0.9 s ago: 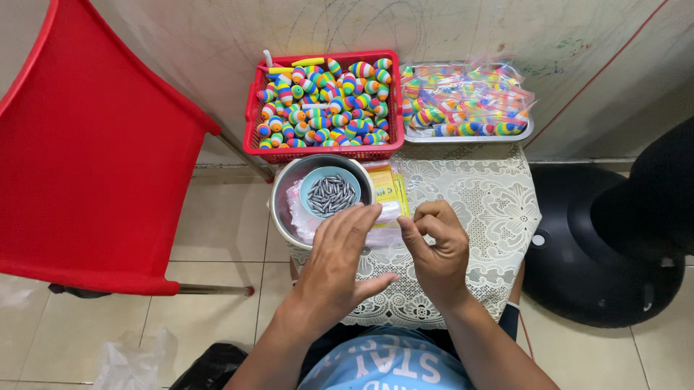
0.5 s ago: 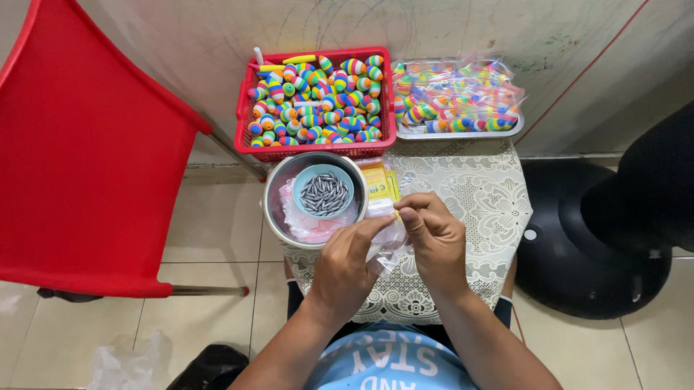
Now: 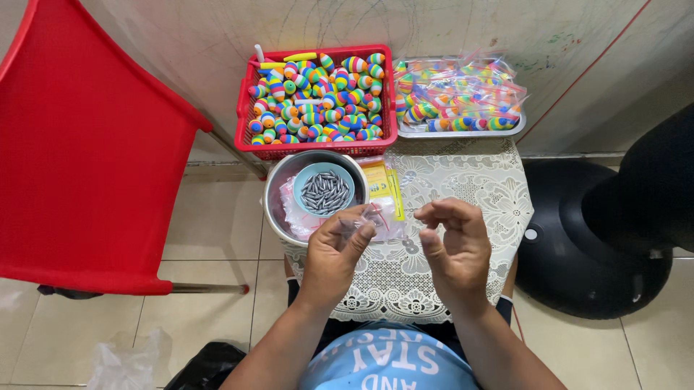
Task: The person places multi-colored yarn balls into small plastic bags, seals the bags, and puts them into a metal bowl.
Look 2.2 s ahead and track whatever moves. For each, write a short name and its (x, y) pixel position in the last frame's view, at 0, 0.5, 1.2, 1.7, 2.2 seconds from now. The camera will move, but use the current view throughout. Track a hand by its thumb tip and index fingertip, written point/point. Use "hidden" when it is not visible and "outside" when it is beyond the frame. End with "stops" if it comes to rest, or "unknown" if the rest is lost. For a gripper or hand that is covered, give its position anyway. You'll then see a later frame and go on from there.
small clear plastic zip bag: (375, 223) (378, 227) (376, 231) (381, 244) (374, 244)
left hand: (372, 227)/(373, 232) (387, 245)/(377, 238) (375, 244)/(358, 195) (386, 262)/(379, 234) (385, 255)/(376, 234)
right hand: (425, 228)/(434, 203) (395, 236)/(400, 228) (383, 234)/(378, 239) (368, 263)/(378, 255) (372, 260)/(370, 254)

